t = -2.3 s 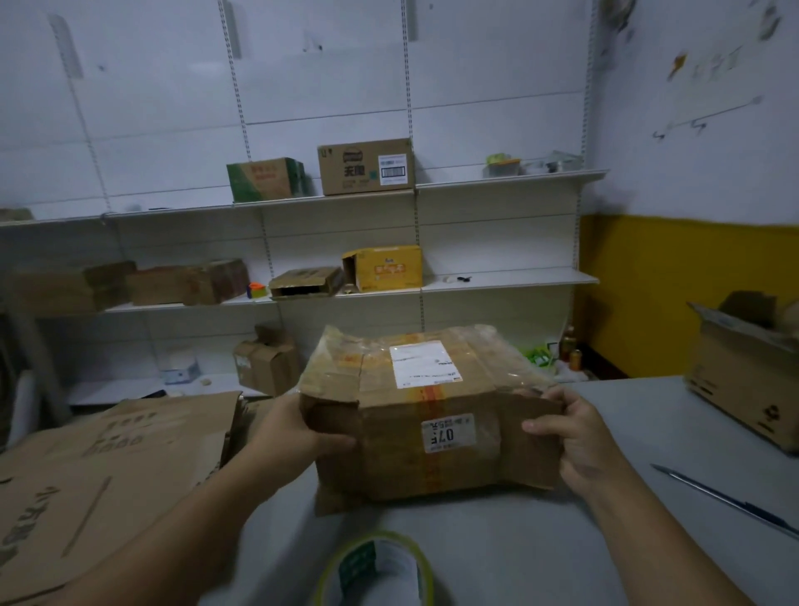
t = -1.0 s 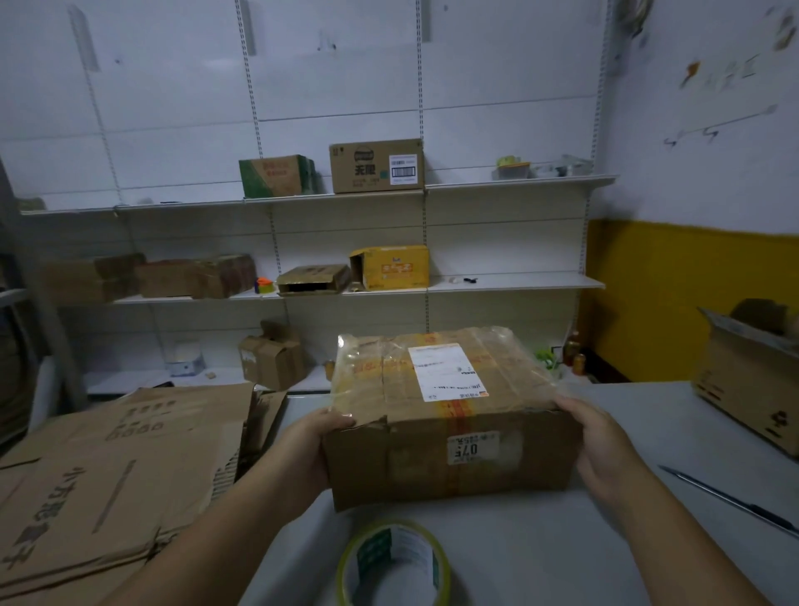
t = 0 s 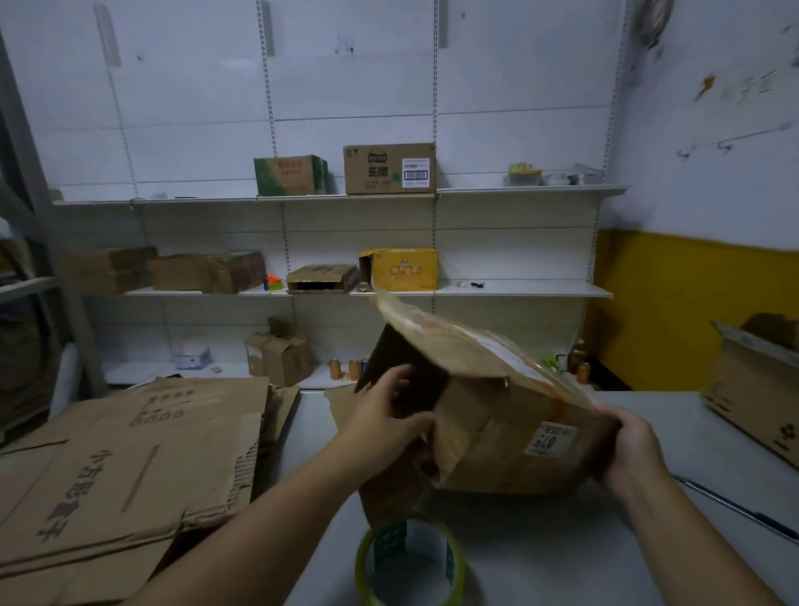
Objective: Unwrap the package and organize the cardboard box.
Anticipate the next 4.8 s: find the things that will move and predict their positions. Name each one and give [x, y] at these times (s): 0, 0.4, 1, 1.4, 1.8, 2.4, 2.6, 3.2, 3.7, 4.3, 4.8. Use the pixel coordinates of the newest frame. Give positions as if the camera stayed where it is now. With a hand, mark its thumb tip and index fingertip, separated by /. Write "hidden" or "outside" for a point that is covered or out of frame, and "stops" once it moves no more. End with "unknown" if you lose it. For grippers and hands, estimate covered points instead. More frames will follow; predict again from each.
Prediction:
taped cardboard box with white label: [487, 412] [467, 431] [461, 418] [467, 406] [473, 405] [488, 399] [490, 401] [475, 395] [478, 377] [458, 386] [466, 380]
left hand: [433, 412]/[424, 363] [371, 383]/[363, 370] [397, 390]/[397, 372] [400, 421]/[418, 373] [386, 463]/[419, 417] [431, 461]/[417, 407] [427, 487]/[420, 396] [395, 403]/[402, 392] [449, 416]/[416, 343] [400, 380]/[384, 346] [395, 368]/[382, 333]
right hand: [591, 404]/[578, 394] [561, 373]/[552, 371] [476, 438]/[515, 362] [523, 387]/[545, 347] [524, 413]/[531, 373] [531, 423]/[552, 370] [534, 421]/[553, 372] [521, 428]/[545, 378] [538, 429]/[529, 406] [525, 383]/[513, 377] [513, 389]/[566, 314]

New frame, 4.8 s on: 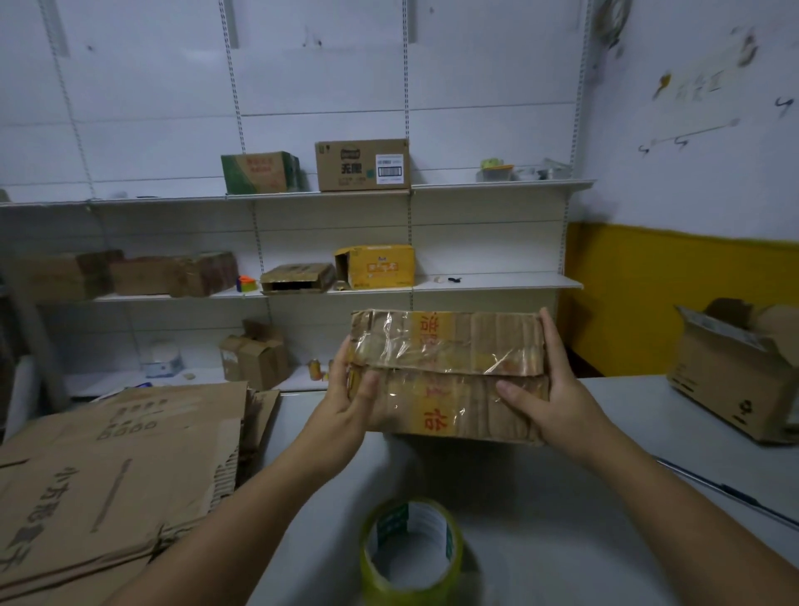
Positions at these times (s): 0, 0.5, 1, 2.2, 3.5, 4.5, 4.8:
taped cardboard box with white label: [449, 375] [462, 361] [466, 397] [445, 403] stops
yellowish roll of packing tape: [412, 554] [412, 554] [412, 554] [412, 554] [504, 508] [520, 560] outside
left hand: [379, 366]/[364, 332] [332, 331]/[338, 352] [419, 330]/[417, 295] [388, 410]/[377, 362] [404, 512]/[441, 570] [464, 503]/[484, 528] [480, 506]/[493, 535]
right hand: [495, 381]/[543, 306] [506, 329]/[533, 265] [506, 318]/[501, 304] [499, 426]/[520, 369] [465, 561]/[510, 579] [560, 592]/outside outside/[436, 504]

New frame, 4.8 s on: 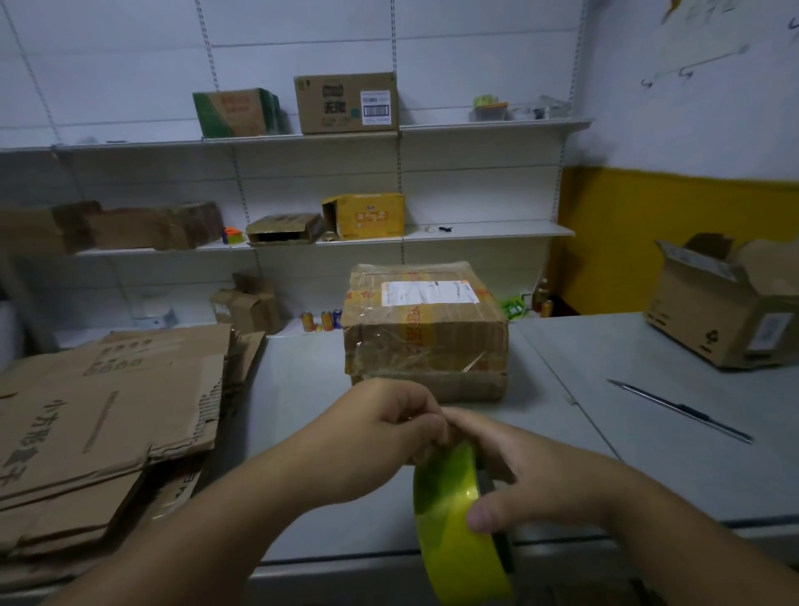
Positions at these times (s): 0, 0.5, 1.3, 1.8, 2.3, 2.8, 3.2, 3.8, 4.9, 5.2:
taped cardboard box with white label: [426, 331] [426, 331] [426, 331] [426, 331] [426, 331] [426, 331] [426, 331] [426, 331] [420, 329] [405, 340]
yellowish roll of packing tape: [462, 522] [488, 525] [567, 432] [572, 477] [620, 428] [622, 438] [613, 404] [584, 382] [560, 380] [566, 400]
left hand: [444, 416]/[455, 439] [400, 413]/[415, 427] [325, 396]/[337, 398] [333, 409]/[350, 408] [322, 401]/[336, 398] [328, 399]/[340, 386] [334, 384]/[341, 367] [337, 359]/[344, 356] [389, 376]/[356, 328] [367, 365]/[361, 336]
right hand: [452, 515]/[405, 418] [479, 427]/[467, 477] [586, 444]/[602, 453] [526, 437]/[525, 426] [629, 404]/[643, 401] [544, 418]/[552, 424] [536, 379]/[552, 392] [514, 353]/[495, 322] [493, 348]/[482, 308] [492, 370]/[480, 346]

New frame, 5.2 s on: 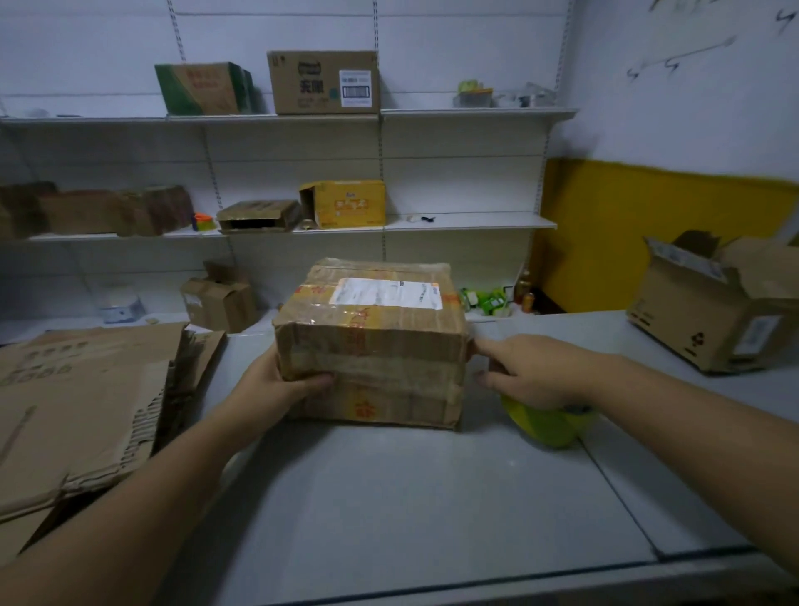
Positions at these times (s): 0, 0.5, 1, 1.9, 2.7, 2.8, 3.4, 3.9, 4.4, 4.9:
taped cardboard box with white label: [375, 345] [366, 363] [360, 353] [365, 358] [409, 354] [430, 354] [421, 351] [433, 357] [410, 367] [410, 367]
yellowish roll of packing tape: [548, 412] [551, 439] [518, 454] [505, 445] [418, 529] [372, 525] [355, 499] [314, 478] [322, 489] [321, 496]
slim metal utility knife: hidden hidden hidden [622, 394] [370, 320] [371, 315] [372, 284] [385, 332] [369, 331] [336, 396]
left hand: [331, 373]/[325, 340] [312, 400]/[313, 363] [300, 385]/[303, 355] [508, 485]/[514, 421] [418, 599]/[373, 551] [373, 602]/[323, 539] [362, 584]/[327, 522] [325, 541]/[309, 452] [336, 557]/[310, 407] [348, 565]/[300, 425]
right hand: [469, 377]/[458, 350] [444, 418]/[488, 412] [444, 428]/[443, 413] [625, 409]/[638, 413] [402, 328]/[398, 310] [397, 321]/[379, 283] [394, 288]/[394, 287] [384, 367]/[401, 322] [396, 336]/[390, 342] [358, 402]/[355, 401]

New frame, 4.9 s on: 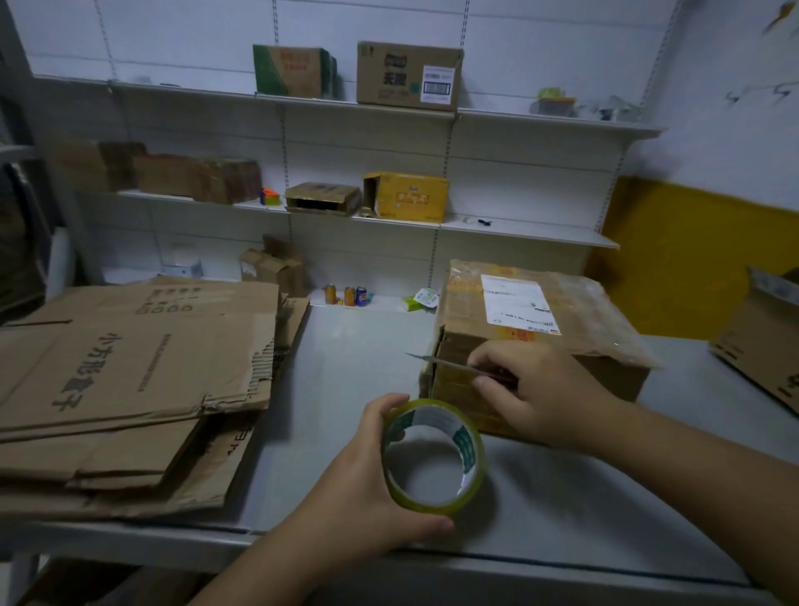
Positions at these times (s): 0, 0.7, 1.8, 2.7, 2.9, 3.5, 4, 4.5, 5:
taped cardboard box with white label: [534, 350] [534, 350] [534, 350] [534, 350] [534, 350] [488, 333] [488, 331] [535, 346] [536, 343]
yellowish roll of packing tape: [432, 456] [427, 437] [450, 521] [499, 539] [505, 530] [617, 478] [602, 456] [564, 472] [553, 479]
slim metal utility knife: [462, 367] [412, 371] [480, 354] [539, 439] [543, 437] [614, 396] [600, 381] [574, 398] [560, 404]
left hand: [456, 522]/[414, 390] [500, 464]/[456, 438] [447, 551]/[474, 530] [514, 480]/[490, 502] [442, 357]/[466, 291] [489, 395]/[514, 307] [510, 377]/[511, 318] [478, 373]/[516, 315] [556, 463]/[512, 413]
right hand: [467, 379]/[463, 378] [407, 382]/[414, 378] [477, 367]/[486, 373] [495, 490]/[511, 471] [511, 482]/[517, 478] [596, 423]/[580, 408] [580, 407]/[562, 387] [550, 422]/[534, 406] [536, 426]/[525, 410]

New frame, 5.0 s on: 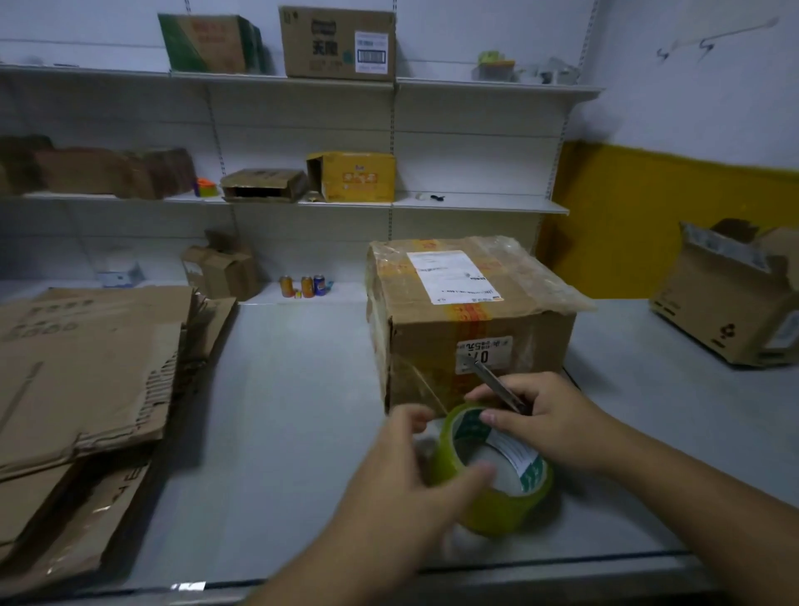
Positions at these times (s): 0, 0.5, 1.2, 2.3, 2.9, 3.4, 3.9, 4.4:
taped cardboard box with white label: [472, 325] [472, 325] [472, 325] [469, 316] [466, 321] [466, 321] [474, 324] [412, 321]
yellowish roll of packing tape: [494, 469] [497, 476] [494, 477] [482, 490] [483, 494] [499, 496] [561, 471] [577, 423]
slim metal utility knife: [498, 387] [485, 365] [462, 393] [471, 406] [509, 392] [526, 374] [557, 385] [568, 367]
left hand: [489, 457]/[444, 406] [479, 473]/[484, 409] [471, 480]/[490, 409] [448, 483]/[489, 424] [451, 491]/[486, 421] [491, 455]/[493, 406] [470, 388]/[498, 299] [456, 371]/[469, 294]
right hand: [476, 413]/[462, 399] [498, 371]/[502, 385] [471, 398]/[469, 401] [475, 415]/[475, 411] [518, 399]/[514, 400] [486, 405]/[503, 410] [538, 423]/[525, 414] [555, 389]/[547, 390]

